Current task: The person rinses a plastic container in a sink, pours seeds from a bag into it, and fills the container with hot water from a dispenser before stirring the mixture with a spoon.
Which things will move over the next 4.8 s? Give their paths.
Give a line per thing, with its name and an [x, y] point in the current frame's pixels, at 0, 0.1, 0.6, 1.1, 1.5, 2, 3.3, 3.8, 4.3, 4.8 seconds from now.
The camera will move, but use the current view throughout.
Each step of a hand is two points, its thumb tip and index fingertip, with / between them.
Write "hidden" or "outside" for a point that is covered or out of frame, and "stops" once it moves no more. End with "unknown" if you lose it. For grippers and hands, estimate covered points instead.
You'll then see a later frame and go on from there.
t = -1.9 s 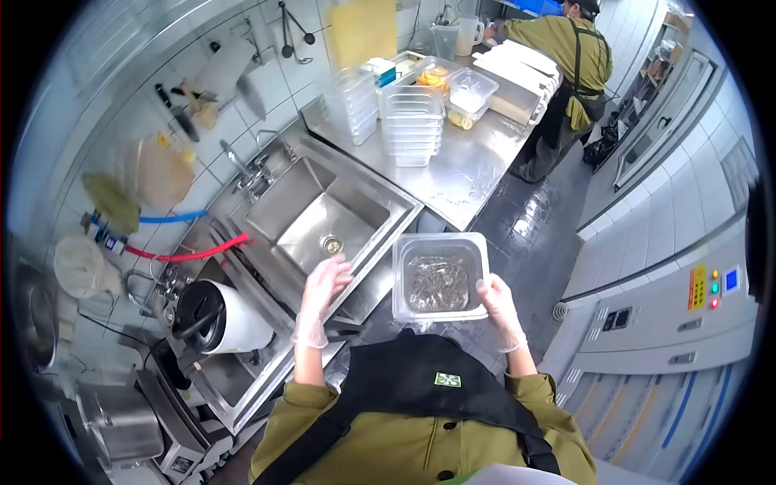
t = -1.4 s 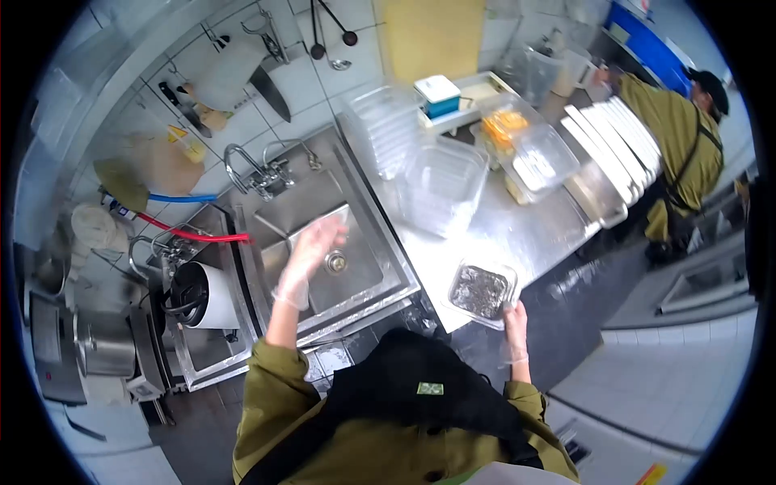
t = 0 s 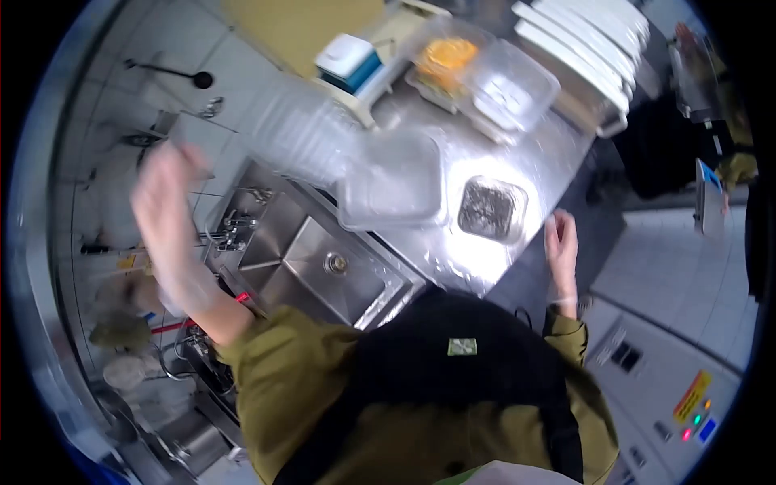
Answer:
clear square plastic container with seeds: [491, 210] [491, 210] [491, 210] [486, 212] [489, 210] [489, 212] [490, 211] [484, 220] [486, 235] [482, 238]
dark brown spoon: [353, 259] [375, 276] [496, 226] [492, 221] [486, 227] [482, 222] [491, 224] [483, 236] [483, 257] [491, 232]
left hand: [182, 156]/[196, 150] [369, 273]/[375, 267] [441, 258]/[440, 249] [454, 227]/[454, 231] [459, 229]/[461, 234] [460, 230]/[463, 236] [462, 233]/[465, 237] [461, 247]/[464, 249] [464, 265]/[467, 269] [463, 266]/[465, 272]
right hand: [540, 227]/[549, 219] [524, 252]/[534, 224] [519, 233]/[513, 230] [498, 231]/[493, 224] [490, 239]/[485, 231] [486, 235]/[483, 227] [488, 247]/[490, 245] [488, 252]/[486, 243] [484, 279]/[483, 273] [494, 256]/[494, 251]

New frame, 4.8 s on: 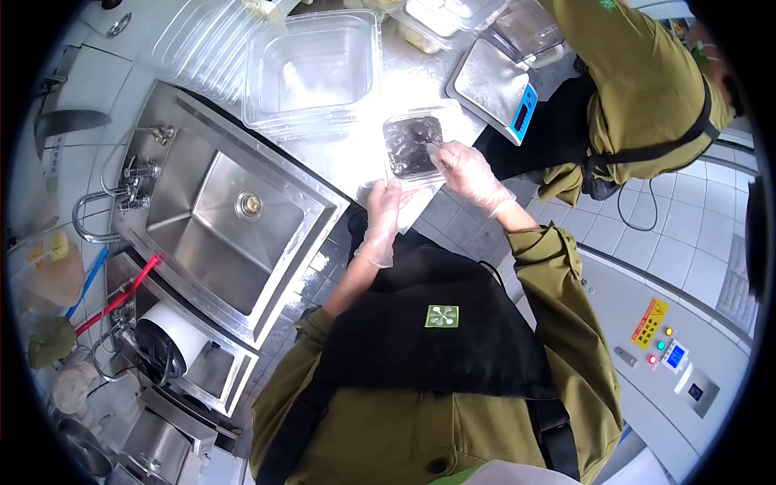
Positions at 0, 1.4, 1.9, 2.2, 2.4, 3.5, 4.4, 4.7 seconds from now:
dark brown spoon: [428, 139] [432, 154] [428, 160] [430, 154] [424, 165] [437, 142] [439, 142] [422, 163]
right hand: [436, 161]/[436, 155] [442, 171]/[439, 165] [438, 175]/[435, 170] [442, 168]/[438, 163] [433, 174]/[429, 167] [446, 163]/[443, 153] [446, 162]/[445, 155] [431, 179]/[427, 169]

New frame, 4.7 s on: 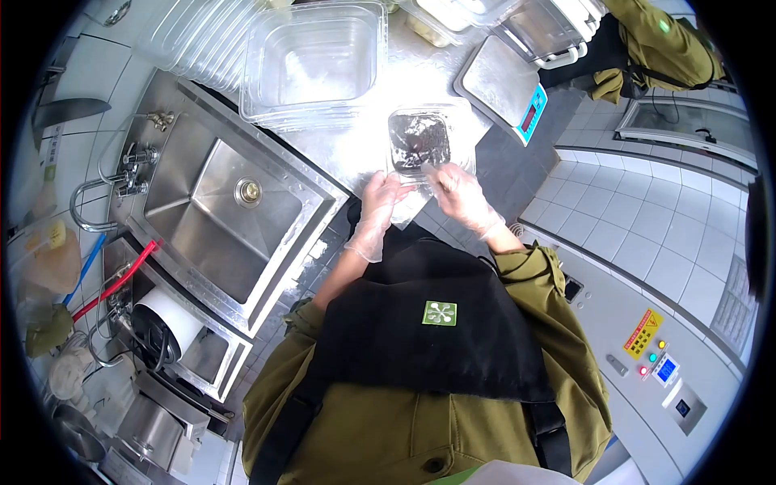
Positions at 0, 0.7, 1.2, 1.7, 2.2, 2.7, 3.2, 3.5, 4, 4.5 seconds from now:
dark brown spoon: [424, 164] [440, 150] [438, 158] [431, 159] [438, 149] [426, 137] [419, 163] [418, 168] [434, 146] [420, 171]
right hand: [433, 180]/[430, 170] [453, 180]/[449, 170] [452, 186]/[446, 176] [436, 180]/[434, 167] [442, 163]/[444, 159] [425, 171]/[424, 163] [433, 180]/[420, 168] [448, 171]/[436, 169] [451, 159]/[440, 147] [452, 187]/[437, 179]

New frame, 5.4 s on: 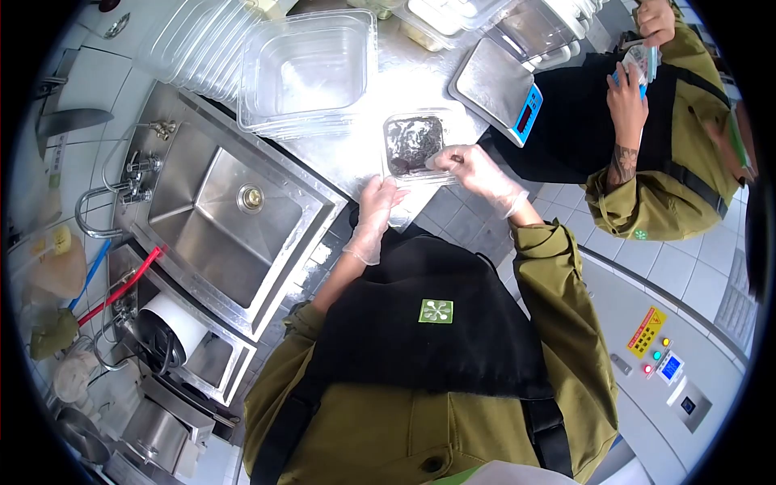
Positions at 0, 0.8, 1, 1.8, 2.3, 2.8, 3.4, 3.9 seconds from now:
dark brown spoon: [428, 162] [427, 167] [415, 163] [438, 151] [438, 154] [431, 153] [436, 142] [401, 173]
right hand: [442, 163]/[435, 164] [439, 168]/[432, 170] [436, 161]/[429, 163] [448, 178]/[442, 176] [448, 183]/[446, 178] [441, 183]/[439, 180] [443, 174]/[439, 170] [417, 189]/[415, 188]

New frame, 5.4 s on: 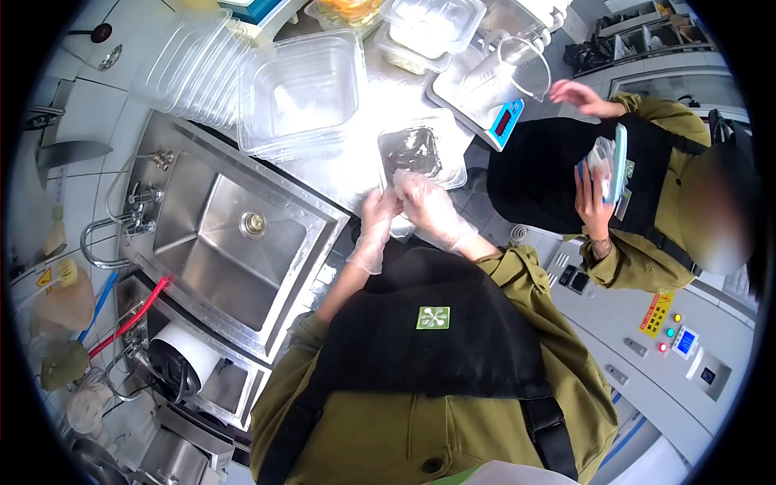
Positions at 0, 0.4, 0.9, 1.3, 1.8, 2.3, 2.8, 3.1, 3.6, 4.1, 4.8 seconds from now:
dark brown spoon: [398, 172] [400, 179] [436, 172] [417, 174] [438, 166] [443, 165] [443, 176] [449, 174] [443, 173] [418, 162] [420, 160]
right hand: [408, 194]/[406, 191] [415, 204]/[412, 204] [443, 182]/[442, 180] [420, 178]/[414, 175] [452, 164]/[448, 163] [463, 168]/[453, 165] [461, 170]/[450, 170] [470, 165]/[459, 163] [453, 167]/[451, 165] [418, 163]/[414, 165] [435, 177]/[432, 174]

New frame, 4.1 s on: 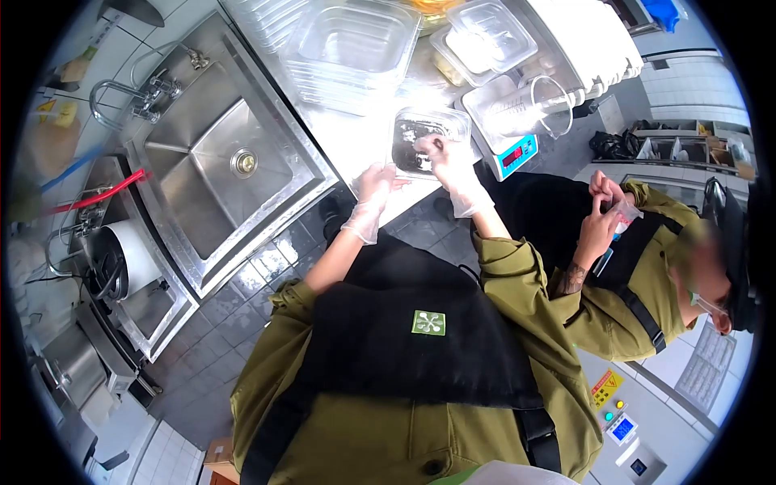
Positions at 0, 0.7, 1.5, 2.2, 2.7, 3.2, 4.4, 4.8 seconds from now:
dark brown spoon: [427, 145] [429, 146] [421, 175] [214, 175] [180, 159] [159, 149] [119, 201] [140, 184]
chrome faucet handle: [165, 85] [165, 85] [165, 85] [163, 83] [138, 97] [138, 97] [157, 85] [155, 89]
left hand: [392, 164]/[395, 169] [393, 165]/[394, 171] [332, 174]/[345, 177] [182, 68]/[175, 64] [144, 144]/[137, 134] [154, 211]/[155, 206] [122, 191]/[124, 188] [147, 180]/[149, 184]
right hand: [427, 145]/[422, 147] [436, 165]/[434, 163] [435, 213]/[428, 199] [233, 184]/[234, 186] [157, 135]/[162, 133] [154, 136]/[163, 135] [165, 78]/[169, 76] [219, 169]/[222, 169]

